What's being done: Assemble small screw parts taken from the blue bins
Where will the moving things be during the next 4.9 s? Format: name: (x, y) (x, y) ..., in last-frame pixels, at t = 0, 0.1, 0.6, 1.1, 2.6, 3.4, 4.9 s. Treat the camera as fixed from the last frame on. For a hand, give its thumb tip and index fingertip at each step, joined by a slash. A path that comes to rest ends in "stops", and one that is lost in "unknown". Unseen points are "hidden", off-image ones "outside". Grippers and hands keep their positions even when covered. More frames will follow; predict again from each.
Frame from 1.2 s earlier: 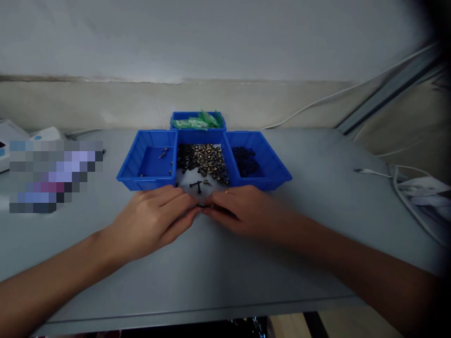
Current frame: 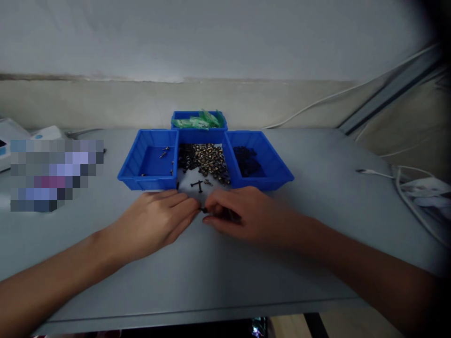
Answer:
right hand: (208, 221)/(209, 216) (208, 224)/(207, 216) (207, 221)/(209, 216) (207, 219)/(209, 216) (214, 210)/(215, 211) (208, 221)/(211, 217) (213, 207)/(204, 201)

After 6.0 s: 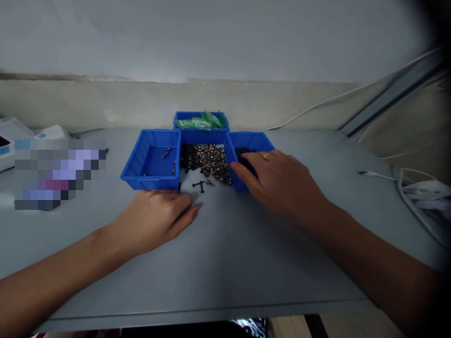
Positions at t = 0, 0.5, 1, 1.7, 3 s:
left hand: (195, 211)/(182, 216) (193, 210)/(180, 217) (189, 210)/(179, 215) (189, 210)/(180, 215) (183, 205)/(182, 205)
right hand: (235, 167)/(245, 170) (242, 244)/(235, 239) (217, 228)/(211, 218) (232, 219)/(246, 232) (223, 224)/(250, 235)

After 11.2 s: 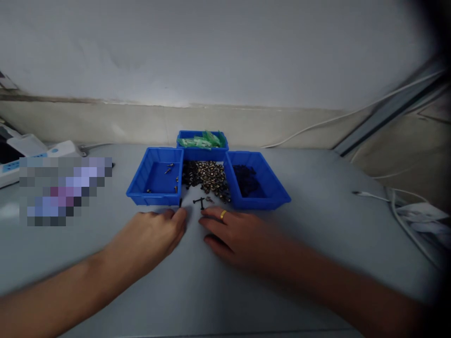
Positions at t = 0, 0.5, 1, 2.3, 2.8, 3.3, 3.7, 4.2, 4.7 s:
long black screw: (180, 203) (181, 202) (202, 226) (201, 235) (202, 236) (201, 236) (201, 234) stops
small silver tool: hidden hidden hidden hidden hidden (197, 284) (188, 238) (188, 233) (191, 232)
left hand: (176, 225)/(175, 224) (163, 228)/(182, 215) (192, 235)/(193, 237) unknown
right hand: (211, 238)/(203, 227) (208, 235)/(200, 223) (211, 233)/(206, 227) (214, 238)/(215, 243) stops

